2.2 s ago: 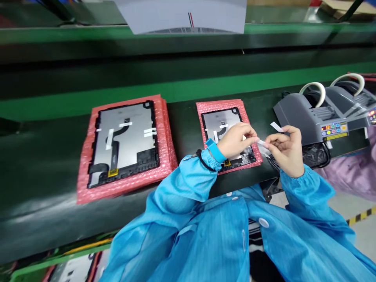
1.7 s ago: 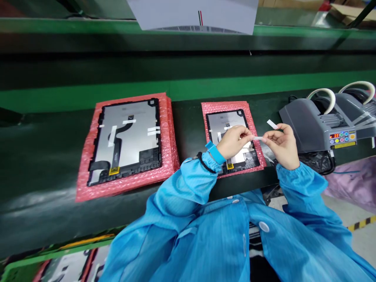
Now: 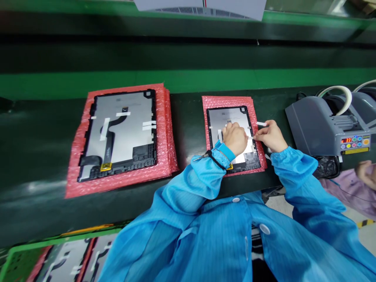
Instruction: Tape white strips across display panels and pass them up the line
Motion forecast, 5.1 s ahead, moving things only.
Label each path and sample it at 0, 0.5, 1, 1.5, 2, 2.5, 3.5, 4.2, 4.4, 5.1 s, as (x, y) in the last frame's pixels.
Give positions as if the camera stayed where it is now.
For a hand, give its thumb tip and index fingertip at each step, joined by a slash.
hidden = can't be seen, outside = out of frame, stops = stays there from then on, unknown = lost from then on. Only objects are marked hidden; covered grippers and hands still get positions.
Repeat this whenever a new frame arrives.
display panel on pink bubble wrap: (233, 138) (233, 138) (233, 138) (233, 138) (233, 138) (233, 138) (233, 138) (237, 140) (236, 140) (111, 133)
white tape strip: (251, 138) (251, 138) (254, 139) hidden hidden hidden hidden (148, 133) stops
white tape strip: (261, 124) (262, 125) (262, 127) (254, 134) (251, 132) (249, 134) (252, 135) (149, 128) stops
left hand: (246, 135)/(244, 139) (245, 135)/(241, 133) (247, 135)/(241, 130) (250, 129)/(248, 132) (247, 130)/(246, 133) (246, 131)/(244, 135) (249, 140)/(250, 132) (214, 139)/(207, 142) (214, 138)/(211, 143) (67, 138)/(63, 144)
right hand: (253, 138)/(264, 125) (252, 137)/(264, 126) (253, 138)/(265, 126) (252, 144)/(258, 134) (253, 130)/(256, 132) (253, 132)/(254, 134) (259, 143)/(250, 134) (255, 133)/(256, 134) (252, 127)/(256, 128) (144, 111)/(145, 102)

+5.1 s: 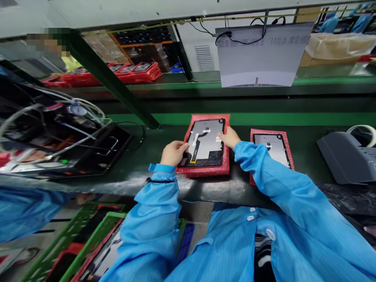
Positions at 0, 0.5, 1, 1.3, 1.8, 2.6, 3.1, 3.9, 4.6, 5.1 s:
white tape strip: hidden hidden outside outside outside (316, 151) (301, 145) (295, 148) stops
white tape strip: hidden hidden hidden hidden outside (301, 166) (289, 157) (285, 156) stops
left hand: (190, 142)/(187, 145) (215, 154)/(208, 137) (281, 164)/(282, 158) (277, 157)/(277, 154) (274, 154)/(273, 151) (302, 163)/(295, 165) (284, 157)/(281, 160) (281, 156)/(279, 159) stops
right hand: (219, 133)/(219, 129) outside/(351, 177) outside outside outside (304, 164)/(320, 157) (291, 156)/(304, 150) (287, 156)/(298, 150) (287, 158)/(295, 150) (284, 159)/(295, 149)

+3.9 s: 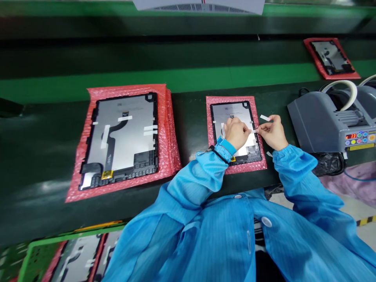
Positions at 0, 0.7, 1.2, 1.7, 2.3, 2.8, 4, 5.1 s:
display panel on pink bubble wrap: (236, 133) (236, 133) (236, 133) (236, 133) (236, 133) (236, 133) (236, 133) (209, 124)
white tape strip: (265, 118) (263, 119) (263, 118) (263, 118) (255, 126) (252, 127) (252, 129) hidden
white tape strip: (254, 131) (253, 133) (254, 133) (151, 126) stops
left hand: (250, 130)/(247, 135) (249, 132)/(247, 137) (249, 132)/(247, 135) (244, 128)/(243, 127) (249, 125)/(247, 129) (247, 126)/(246, 130) (245, 126)/(246, 125) (166, 140)/(166, 135)
right hand: (256, 130)/(268, 121) (257, 132)/(266, 121) (254, 133)/(266, 119) (254, 131)/(267, 119) (256, 129)/(260, 124) (255, 126)/(256, 128) (260, 128)/(255, 128) (219, 98)/(208, 80)

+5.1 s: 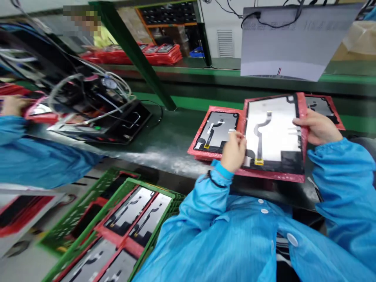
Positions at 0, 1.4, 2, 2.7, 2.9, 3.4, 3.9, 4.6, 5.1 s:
display panel on pink bubble wrap: (273, 134) (216, 129) stops
display panel on pink bubble wrap: (322, 110) hidden (274, 154) stops
white tape strip: hidden hidden hidden outside outside outside (326, 152) (324, 144) (316, 142)
white tape strip: hidden hidden hidden hidden outside outside (309, 163) (300, 153) (300, 151)
left hand: (241, 138)/(241, 135) (268, 151)/(266, 150) (257, 163)/(258, 159) (284, 157)/(284, 151) (288, 155)/(289, 150) (298, 160)/(298, 160) (307, 161)/(298, 163) (299, 151)/(292, 155) (297, 150)/(291, 154)

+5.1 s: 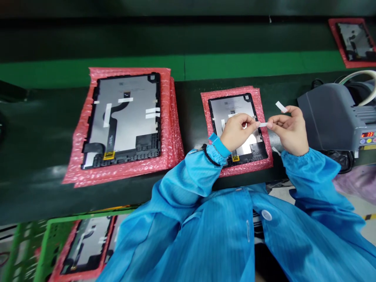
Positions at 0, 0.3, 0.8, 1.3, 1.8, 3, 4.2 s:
white tape strip: (281, 107) (272, 111) (270, 112) (268, 112) (265, 120) (255, 121) (152, 109)
white tape strip: (262, 125) (258, 126) (257, 128) (256, 128) (152, 115) stops
left hand: (259, 123)/(253, 128) (253, 124)/(250, 129) (252, 127)/(250, 131) (252, 128)/(249, 132) (251, 117)/(250, 120) (249, 122)/(248, 126) (219, 132)/(212, 130)
right hand: (263, 125)/(282, 112) (258, 125)/(274, 115) (257, 127)/(272, 116) (258, 128)/(269, 115) (262, 128)/(270, 121) (259, 122)/(260, 124) (261, 120)/(265, 122)

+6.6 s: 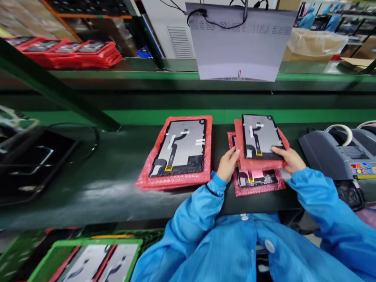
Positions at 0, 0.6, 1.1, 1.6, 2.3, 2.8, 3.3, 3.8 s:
display panel on pink bubble wrap: (262, 139) (256, 157) stops
white tape strip: hidden hidden (350, 181) outside (364, 179) (302, 148) (290, 145) (280, 144)
white tape strip: hidden hidden hidden (353, 183) (330, 183) (279, 162) (276, 156) (269, 156)
left hand: (240, 151)/(240, 148) (234, 161)/(233, 154) (256, 163)/(254, 153) (265, 158)/(266, 153) (289, 170)/(288, 166) (277, 162)/(273, 165) (273, 155)/(269, 159) (265, 154)/(263, 158)
right hand: (270, 147)/(271, 142) (296, 174)/(297, 177) (349, 180)/(347, 185) (366, 185)/(370, 190) (335, 184)/(362, 187) (288, 164)/(302, 156) (277, 155)/(290, 149) (269, 154)/(282, 148)

